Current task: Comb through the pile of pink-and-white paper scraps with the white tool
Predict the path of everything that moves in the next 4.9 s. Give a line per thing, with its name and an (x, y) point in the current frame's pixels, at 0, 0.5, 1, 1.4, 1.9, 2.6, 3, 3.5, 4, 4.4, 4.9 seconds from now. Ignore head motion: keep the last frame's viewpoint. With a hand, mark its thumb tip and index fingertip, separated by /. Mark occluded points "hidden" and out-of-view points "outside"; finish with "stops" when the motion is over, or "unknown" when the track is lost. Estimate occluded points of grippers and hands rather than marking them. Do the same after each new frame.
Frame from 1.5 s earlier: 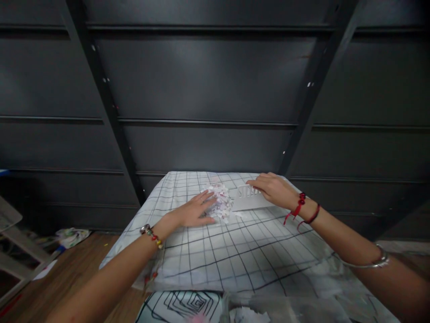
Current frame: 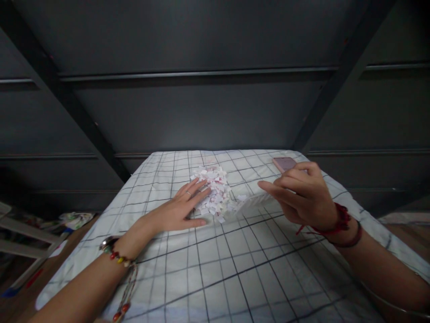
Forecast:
white slotted plastic scraper: (255, 202) (259, 206) (259, 199) (261, 195) (266, 195) (266, 198) (266, 199) (256, 198) (251, 206) (254, 198) (244, 204)
right hand: (275, 190)/(253, 186) (279, 192)/(259, 191) (279, 186)/(262, 185) (284, 183)/(267, 181) (286, 182)/(271, 181) (286, 185)/(271, 185) (285, 186)/(269, 186) (278, 190)/(260, 188) (274, 194)/(256, 192) (276, 187)/(259, 186) (270, 196)/(251, 194)

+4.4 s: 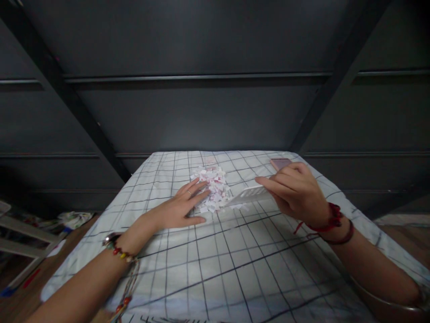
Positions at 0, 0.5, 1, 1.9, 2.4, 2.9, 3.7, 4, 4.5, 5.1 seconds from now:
white slotted plastic scraper: (251, 196) (241, 201) (238, 204) (240, 194) (239, 199) (240, 197) (245, 194) (240, 202) (244, 209) (234, 210)
right hand: (271, 186)/(255, 184) (265, 194)/(248, 191) (264, 196)/(247, 195) (266, 187)/(249, 184) (266, 189)/(247, 189) (265, 188)/(247, 187) (269, 186)/(252, 185) (267, 193)/(249, 192) (267, 198)/(249, 196) (259, 199)/(240, 197)

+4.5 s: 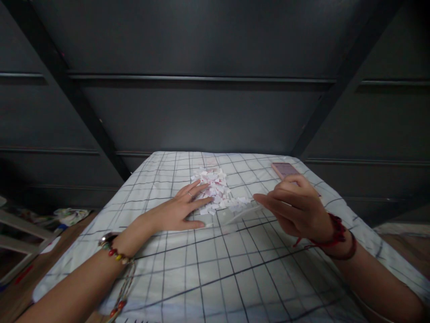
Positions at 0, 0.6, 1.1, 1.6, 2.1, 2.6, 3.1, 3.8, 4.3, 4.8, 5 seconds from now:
white slotted plastic scraper: (247, 213) (236, 213) (231, 204) (258, 187) (238, 200) (245, 201) (248, 200) (248, 202) (243, 209) (257, 195) (260, 188)
right hand: (270, 203)/(253, 200) (261, 203)/(243, 200) (260, 200)/(242, 195) (277, 181)/(266, 173) (265, 194)/(246, 191) (271, 193)/(251, 192) (272, 194)/(254, 190) (274, 195)/(256, 192) (268, 202)/(252, 198) (274, 186)/(264, 182) (278, 182)/(269, 175)

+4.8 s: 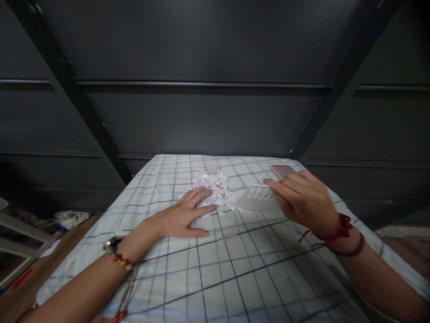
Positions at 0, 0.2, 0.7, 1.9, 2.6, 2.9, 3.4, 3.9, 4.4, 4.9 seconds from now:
white slotted plastic scraper: (259, 198) (261, 192) (266, 194) (284, 205) (278, 216) (271, 215) (265, 191) (252, 197) (265, 193) (255, 201)
right hand: (275, 190)/(265, 185) (279, 185)/(269, 179) (282, 184)/(274, 179) (294, 190)/(288, 190) (286, 199)/(278, 200) (283, 200)/(274, 200) (283, 184)/(276, 177) (273, 192)/(262, 187) (283, 184)/(275, 179) (275, 194)/(264, 189)

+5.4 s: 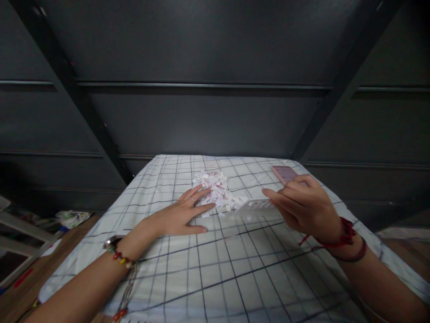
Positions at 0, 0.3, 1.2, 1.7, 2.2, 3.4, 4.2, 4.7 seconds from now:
white slotted plastic scraper: (255, 208) (253, 207) (254, 206) (260, 207) (260, 212) (258, 206) (255, 218) (256, 232)
left hand: (206, 234)/(218, 206) (207, 233)/(219, 206) (209, 236)/(221, 217) unknown
right hand: (277, 199)/(263, 196) (276, 198)/(263, 194) (276, 198)/(262, 193) (279, 198)/(266, 194) (278, 201)/(265, 196) (277, 198)/(267, 195) (270, 206)/(262, 203) (281, 225)/(267, 216)

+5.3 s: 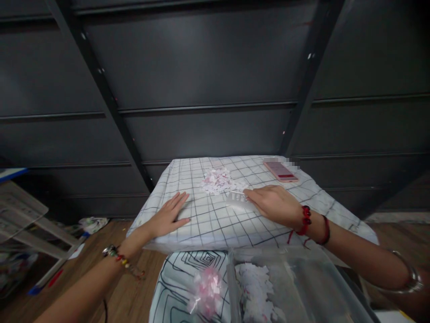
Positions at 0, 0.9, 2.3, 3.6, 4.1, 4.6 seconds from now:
white slotted plastic scraper: (239, 200) (220, 211) (243, 175) (255, 167) stops
left hand: (188, 221)/(190, 196) (188, 219)/(190, 203) (198, 206)/(197, 198) (226, 197)/(232, 183) stops
right hand: (252, 198)/(248, 199) (237, 209)/(234, 213) (250, 166)/(247, 167) (259, 161)/(257, 161) stops

